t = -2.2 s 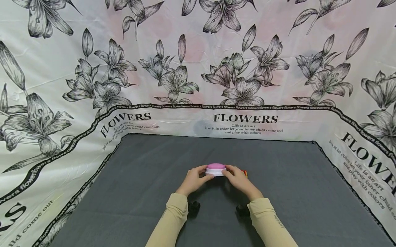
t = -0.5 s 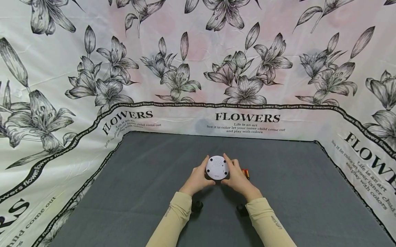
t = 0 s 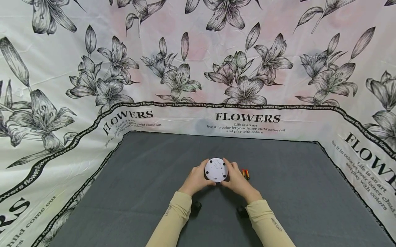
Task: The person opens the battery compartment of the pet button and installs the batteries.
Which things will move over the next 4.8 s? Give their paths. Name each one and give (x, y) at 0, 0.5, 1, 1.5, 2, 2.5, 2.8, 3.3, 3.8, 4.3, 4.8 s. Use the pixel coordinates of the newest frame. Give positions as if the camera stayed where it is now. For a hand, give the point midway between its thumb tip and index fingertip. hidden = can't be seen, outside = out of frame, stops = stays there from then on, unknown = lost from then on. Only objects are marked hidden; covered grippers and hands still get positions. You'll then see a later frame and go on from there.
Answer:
right hand: (225, 169) (225, 172) (225, 173) (225, 174) (225, 174) (222, 178) stops

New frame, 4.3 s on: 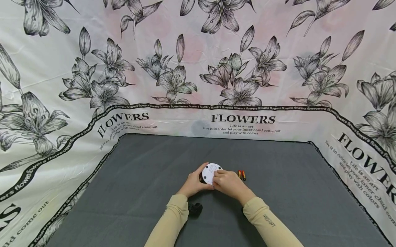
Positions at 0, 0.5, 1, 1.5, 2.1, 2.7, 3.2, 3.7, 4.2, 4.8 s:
white battery cover: (210, 178) (210, 178) (210, 177) (210, 177) (211, 176) (212, 177) (212, 178) (214, 179) (218, 177) (253, 178)
right hand: (217, 182) (218, 182) (217, 181) (217, 181) (217, 179) (217, 179) (217, 179) (219, 181) (223, 180) (255, 179)

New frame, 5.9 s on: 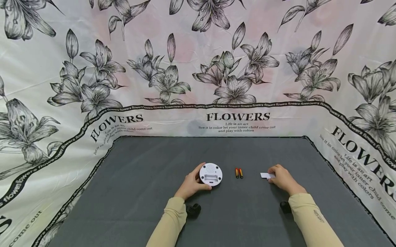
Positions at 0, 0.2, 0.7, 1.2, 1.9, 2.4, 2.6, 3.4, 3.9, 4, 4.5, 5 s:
red and gold battery: (241, 173) (241, 173) (241, 173) (241, 173) (241, 173) (241, 173) (241, 173) (241, 173) (239, 170) (237, 169) (224, 169) (214, 175)
right hand: (271, 177) (271, 177) (266, 169) (251, 173) (245, 176) (244, 176) (244, 175) (246, 175) (245, 172) (242, 170) (229, 170) (221, 175)

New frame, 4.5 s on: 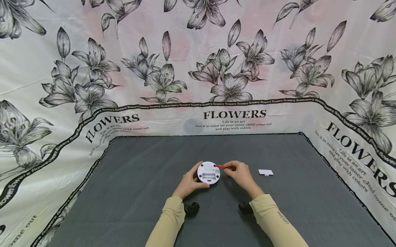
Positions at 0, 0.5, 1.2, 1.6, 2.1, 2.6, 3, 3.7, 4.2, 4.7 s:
red and gold battery: (222, 167) (213, 174) (209, 175) stops
right hand: (227, 168) (219, 174) (215, 175) (216, 175) (218, 173) (219, 172) (219, 171) (217, 171) (223, 165) (231, 166)

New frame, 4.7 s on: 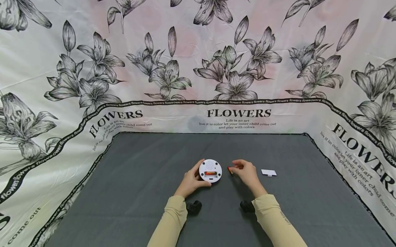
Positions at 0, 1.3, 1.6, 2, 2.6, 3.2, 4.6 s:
red and gold battery: (230, 171) (230, 171) (230, 169) (230, 169) (220, 166) (217, 168) (208, 174)
right hand: (234, 165) (234, 173) (235, 172) (235, 171) (224, 168) (221, 168) (211, 172)

